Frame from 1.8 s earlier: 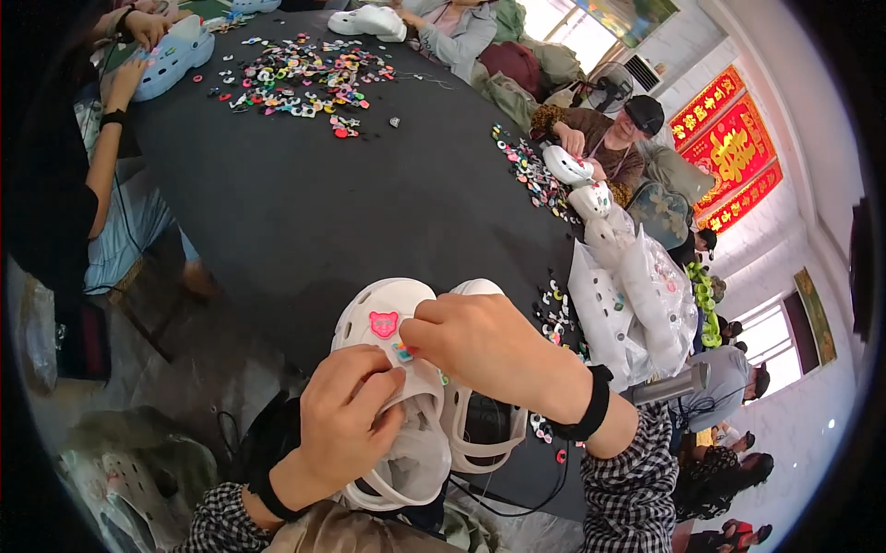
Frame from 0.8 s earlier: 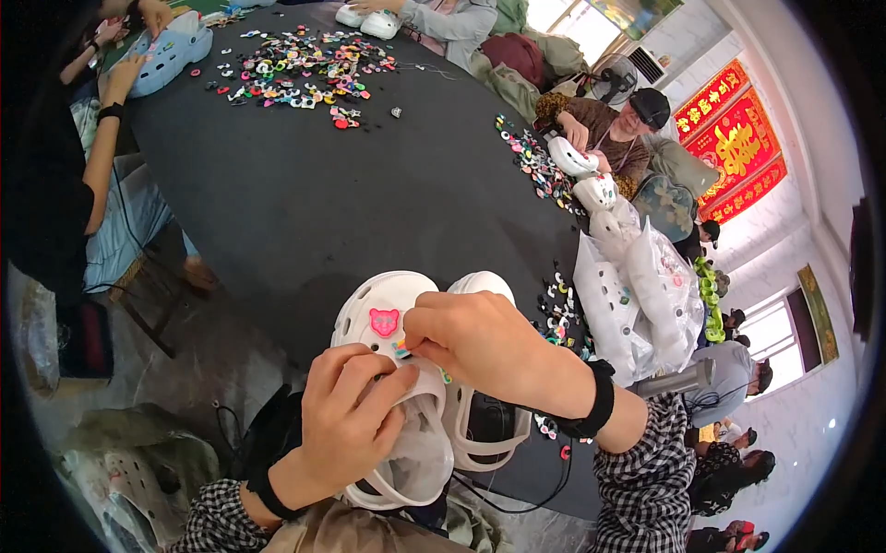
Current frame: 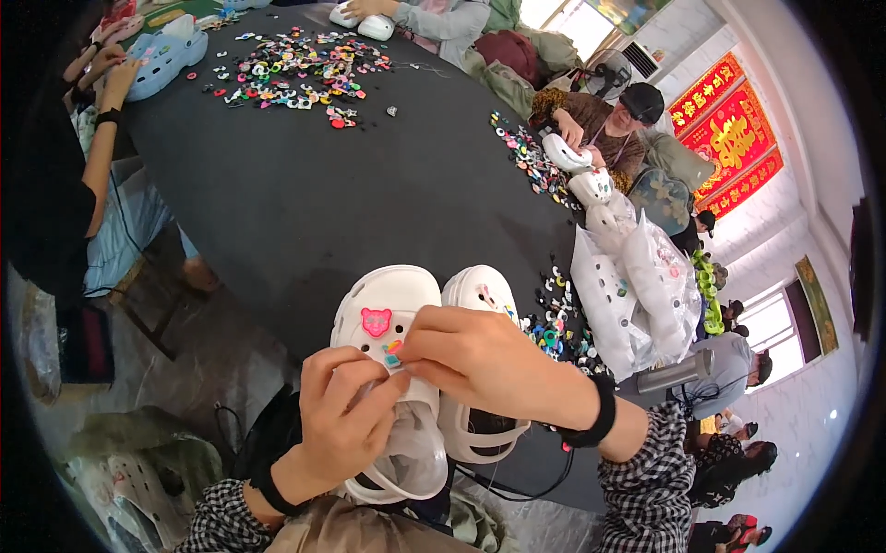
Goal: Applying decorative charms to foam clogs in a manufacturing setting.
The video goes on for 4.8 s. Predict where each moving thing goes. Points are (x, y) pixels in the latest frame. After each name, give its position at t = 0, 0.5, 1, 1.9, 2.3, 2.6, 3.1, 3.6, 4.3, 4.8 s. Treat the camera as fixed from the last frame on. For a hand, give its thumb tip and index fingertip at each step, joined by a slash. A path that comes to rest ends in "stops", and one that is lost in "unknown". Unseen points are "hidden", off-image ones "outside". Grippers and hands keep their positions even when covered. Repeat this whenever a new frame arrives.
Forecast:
small multicolored charm: (393, 354) (400, 344) (400, 345) (400, 347) (406, 335) (425, 343) (413, 324) (401, 324) (401, 335) (404, 325)
left hand: (380, 401)/(402, 379) (384, 393)/(393, 347) (387, 391)/(392, 342) (388, 394)/(393, 346) (386, 398)/(405, 371) (390, 395)/(417, 380) (377, 371)/(398, 353) (380, 372)/(398, 356) (379, 379)/(392, 370) (377, 369)/(396, 353)
right hand: (424, 376)/(419, 355) (422, 383)/(420, 353) (418, 374)/(407, 357) (423, 379)/(420, 363) (437, 360)/(431, 343) (445, 353)/(442, 335) (423, 332)/(408, 310) (415, 330)/(405, 313) (415, 340)/(365, 279) (417, 341)/(377, 274)

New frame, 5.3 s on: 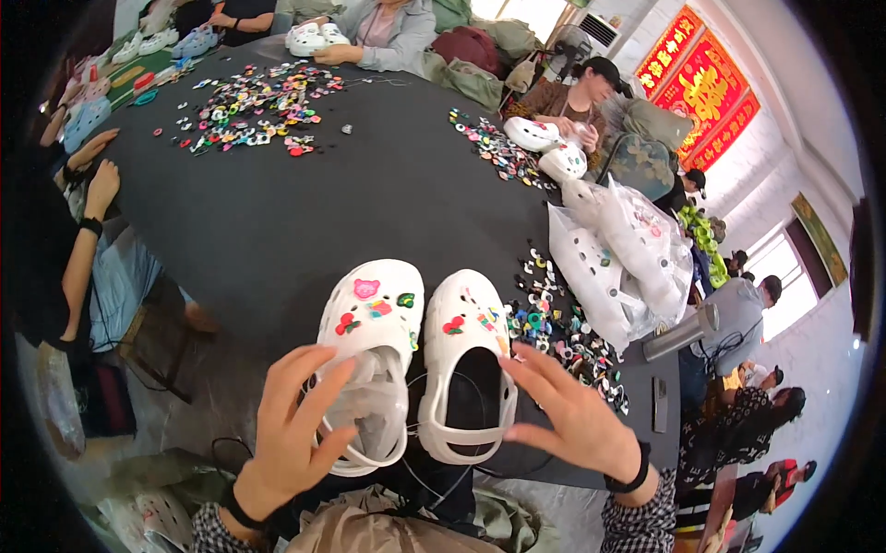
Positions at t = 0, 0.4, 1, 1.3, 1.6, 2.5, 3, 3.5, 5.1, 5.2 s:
white clog with pink bear charm: (370, 357) (354, 356) (273, 221) (269, 203) (274, 200) stops
white clog with cherry and flower charms: (468, 362) (448, 362) (332, 264) (330, 242) stops
small multicolored charm: (378, 310) (358, 306) hidden hidden hidden hidden hidden hidden hidden hidden
small purple charm: hidden hidden hidden hidden hidden (595, 439) (586, 405) hidden hidden hidden
left hand: (354, 434)/(342, 372) (369, 469)/(364, 447) (229, 312)/(218, 265) (226, 278)/(213, 233) (225, 272)/(210, 230) (227, 273)/(202, 232) (225, 271)/(202, 232) (230, 279)/(209, 239) (368, 430)/(367, 402) (369, 428)/(366, 398)
right hand: (502, 436)/(505, 361) (460, 459)/(470, 409) (337, 359)/(322, 308) (389, 308)/(353, 248) (600, 251)/(589, 208) (571, 456)/(595, 430) (579, 411)/(579, 401) (683, 297)/(661, 307) (497, 510)/(479, 501) (518, 489)/(507, 475)

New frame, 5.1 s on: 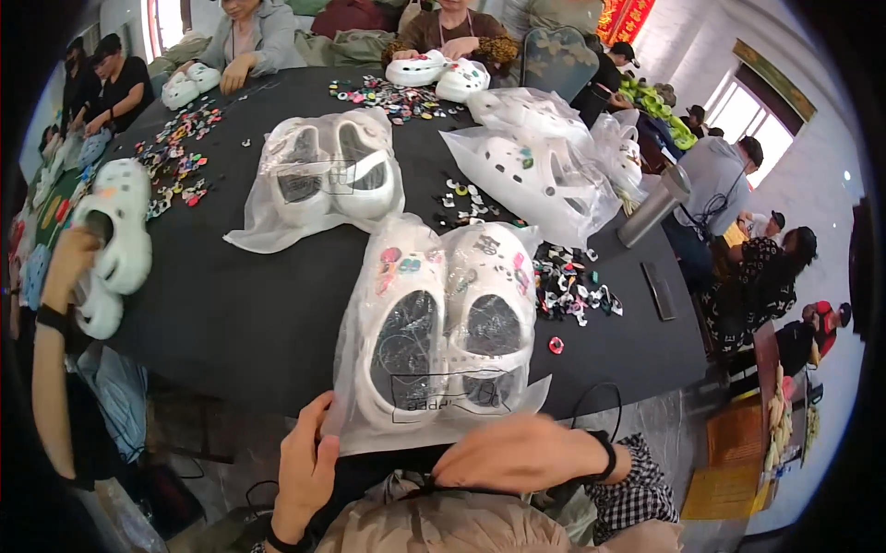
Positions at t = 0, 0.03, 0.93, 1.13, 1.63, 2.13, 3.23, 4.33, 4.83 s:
white clog with flip-flop charm: (401, 321) (400, 321) (320, 365) (246, 380) (262, 325) (276, 320) (264, 325) (262, 327) (273, 348)
white clog with LOVE and panda charms: (490, 315) (488, 316) (400, 312) (320, 312) (311, 251) (321, 251) (309, 259) (310, 258) (308, 273)
translucent plastic slipper bag: (440, 339) (438, 340) (350, 332) (282, 310) (305, 323) (309, 327) (302, 320) (302, 317) (299, 337)
pink cupcake charm: hidden hidden (416, 280) (325, 309) (297, 202) (306, 197) (298, 207) (298, 206) (294, 222)
left hand: (333, 429)/(330, 401) (334, 428)/(328, 398) (377, 474)/(355, 447) (351, 467)/(330, 444) (317, 458)/(306, 433) (326, 474)/(338, 483) (299, 476)/(302, 496) (310, 462)/(295, 441) (358, 487)/(357, 476)
right hand: (476, 482)/(451, 477) (493, 453)/(473, 442) (445, 416)/(424, 402) (401, 428)/(363, 430) (434, 393)/(411, 372) (383, 489)/(352, 477) (445, 355)/(434, 347) (392, 434)/(356, 416) (382, 397)/(345, 353)

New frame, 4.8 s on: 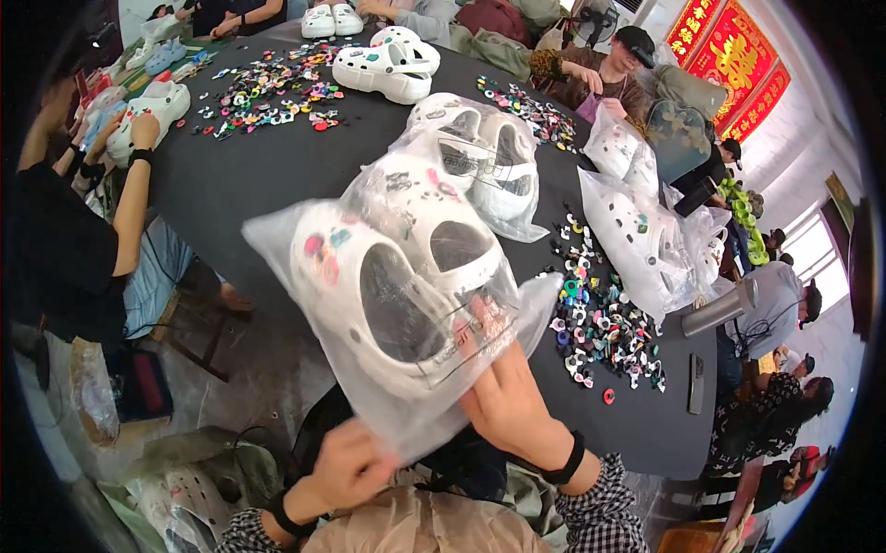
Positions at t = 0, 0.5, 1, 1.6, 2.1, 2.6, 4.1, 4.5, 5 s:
white clog with flip-flop charm: (371, 297) (372, 329) (369, 339) (429, 398) (488, 413) (484, 411) (493, 398) (507, 389) (526, 370)
white clog with LOVE and panda charms: (440, 242) (431, 252) (428, 257) (471, 308) (525, 309) (521, 307) (533, 317) (554, 304) (586, 291)
translucent plastic slipper bag: (404, 297) (404, 315) (405, 314) (427, 349) (493, 346) (445, 335) (354, 335) (364, 335) (249, 296)
pink cupcake charm: (447, 189) hidden hidden (458, 274) (510, 283) (519, 296) hidden (567, 264) (595, 247)
left hand: (392, 460)/(394, 449) (455, 499)/(449, 477) (287, 235)/(287, 204) (266, 234)/(274, 239) (331, 293)/(358, 292) (254, 247)/(266, 259) (242, 274)/(216, 223) (234, 316)/(235, 309) (120, 308)/(117, 291)
right hand: (459, 384)/(455, 330) (465, 358)/(455, 295) (476, 367)/(466, 320) (544, 411)/(530, 390) (593, 419)/(597, 399) (609, 413)/(609, 398) (584, 399)/(591, 379) (614, 397)/(621, 378) (627, 382)/(634, 364)

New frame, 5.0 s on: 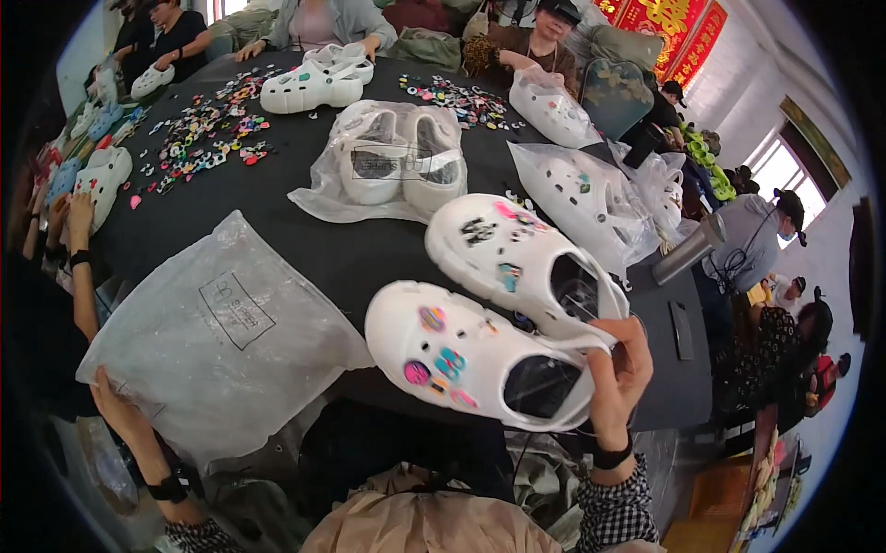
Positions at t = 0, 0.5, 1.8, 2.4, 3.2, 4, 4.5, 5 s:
white clog with flip-flop charm: (478, 357) (376, 303) (376, 303) (376, 303) (375, 299) (368, 296) (362, 296) (344, 326)
white clog with LOVE and panda charms: (523, 265) (428, 233) (427, 233) (427, 233) (427, 242) (424, 237) (423, 244) (427, 319)
translucent plastic slipper bag: (221, 339) (156, 376) (533, 421) (574, 313) (474, 306) (467, 300) (479, 310) (434, 398)
pink cupcake charm: (523, 218) (430, 187) (427, 188) (427, 188) hidden hidden hidden (462, 294)
right hand: (591, 348)/(594, 329) (460, 355)/(467, 298) (538, 497)/(535, 417) (601, 312)/(619, 269) (462, 267)/(461, 249) (459, 274)/(453, 259) (476, 293)/(460, 266) (446, 384)/(438, 355)

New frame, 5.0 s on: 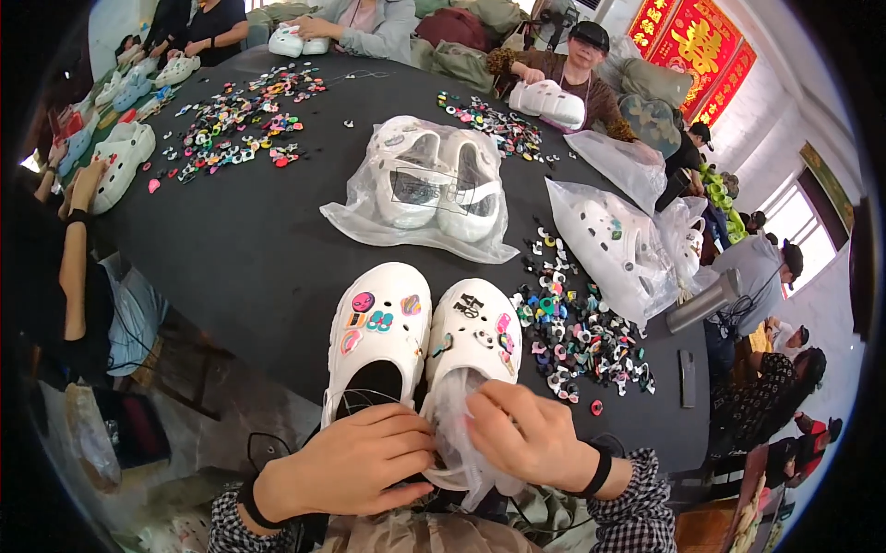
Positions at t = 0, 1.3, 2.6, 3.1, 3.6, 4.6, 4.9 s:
white clog with flip-flop charm: (377, 357) (419, 335) (433, 334) (410, 340) (412, 341) (467, 366) (467, 366)
translucent plastic slipper bag: (461, 435) (508, 452) stops
pink cupcake charm: (505, 341) hidden (488, 333) (491, 326) (491, 326) hidden hidden
left hand: (431, 489)/(424, 465) (443, 454)/(447, 403) (451, 452)/(453, 404) (448, 460)/(452, 407) (439, 458)/(446, 407) (421, 454)/(439, 407) (353, 468)/(375, 422)
right hand: (473, 423)/(472, 396) (513, 369)/(509, 353) (500, 387)/(495, 348) (503, 385)/(510, 363) (518, 377)/(525, 367) (554, 316)/(568, 293) (533, 331)/(541, 306)

